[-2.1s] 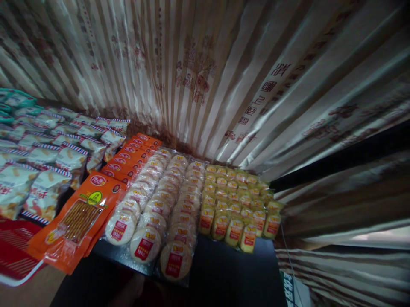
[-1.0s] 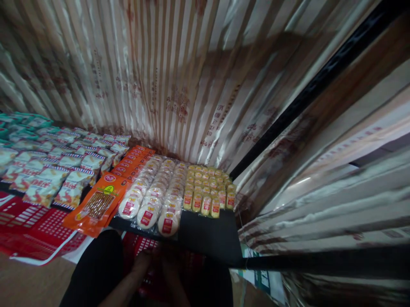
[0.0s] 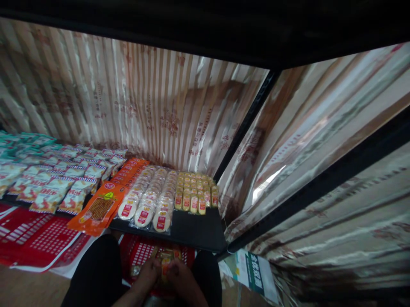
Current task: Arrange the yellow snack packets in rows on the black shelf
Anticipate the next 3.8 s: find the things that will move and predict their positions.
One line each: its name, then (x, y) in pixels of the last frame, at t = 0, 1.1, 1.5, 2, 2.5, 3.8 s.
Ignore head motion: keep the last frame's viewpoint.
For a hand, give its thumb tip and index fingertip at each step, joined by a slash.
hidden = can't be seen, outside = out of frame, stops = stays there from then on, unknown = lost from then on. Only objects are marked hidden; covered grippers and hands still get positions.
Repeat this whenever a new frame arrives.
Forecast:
yellow snack packet with red label: (166, 267) (188, 255) (194, 252) (200, 242) (210, 228) (214, 220)
left hand: (163, 265)/(158, 269) (185, 253)/(182, 257) (191, 249)/(187, 254) (195, 243)/(194, 246) (205, 230)/(206, 232) (213, 226)/(216, 225)
right hand: (168, 272)/(169, 271) (192, 254)/(187, 256) (197, 250)/(193, 252) (203, 244)/(197, 243) (212, 232)/(210, 226) (213, 225)/(215, 219)

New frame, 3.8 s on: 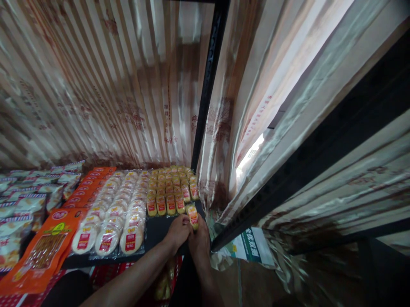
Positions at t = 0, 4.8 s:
yellow snack packet with red label: (193, 217) (193, 196)
left hand: (191, 227)/(194, 224) (188, 269)/(192, 252)
right hand: (192, 224)/(196, 214) (184, 252)/(189, 233)

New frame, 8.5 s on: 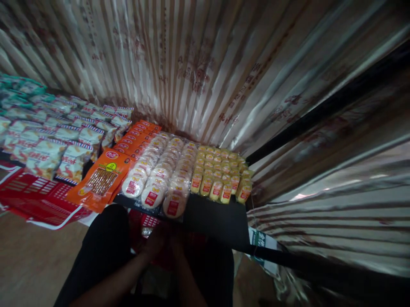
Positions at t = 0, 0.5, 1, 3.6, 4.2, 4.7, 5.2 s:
yellow snack packet with red label: hidden hidden (158, 248) (235, 215) (242, 206) (239, 198) (238, 196)
left hand: (165, 231)/(171, 230) (156, 238)/(159, 232) (159, 253)/(156, 247) unknown
right hand: (167, 225)/(169, 222) (164, 235)/(163, 234) (162, 254)/(161, 249) (235, 229)/(243, 219) (241, 215)/(245, 206) (241, 207)/(247, 198) (240, 205)/(241, 200)

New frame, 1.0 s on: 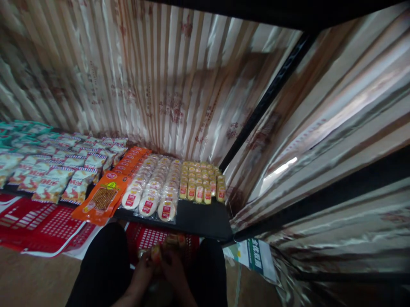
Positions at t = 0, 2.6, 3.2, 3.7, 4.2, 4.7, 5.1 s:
yellow snack packet with red label: (156, 255) (216, 211) (219, 203) (217, 198) stops
right hand: (160, 258)/(159, 255) (216, 221)/(221, 212) (220, 210)/(222, 203) (218, 203)/(222, 197) (218, 202)/(219, 199) (221, 204)/(219, 199) (223, 205)/(224, 197)

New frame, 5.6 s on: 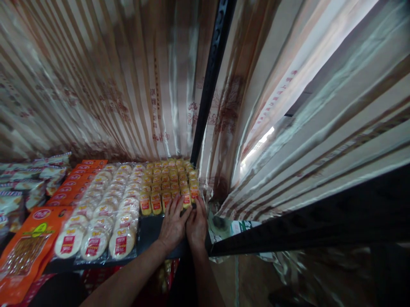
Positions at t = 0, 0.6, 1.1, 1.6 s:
left hand: (187, 219)/(192, 207) (188, 218)/(191, 205) (188, 218)/(192, 207) (189, 229)/(194, 215)

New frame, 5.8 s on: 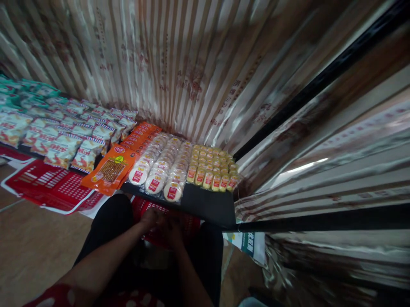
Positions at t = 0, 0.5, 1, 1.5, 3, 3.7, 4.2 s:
yellow snack packet with red label: hidden (162, 225) (164, 233) (170, 237) (196, 211) (214, 204) (228, 198)
right hand: (163, 222)/(162, 220) (164, 227)/(162, 224) (163, 236)/(160, 234) (169, 245)/(167, 235) (197, 221)/(195, 211) (216, 214)/(216, 206) (227, 210)/(232, 203)

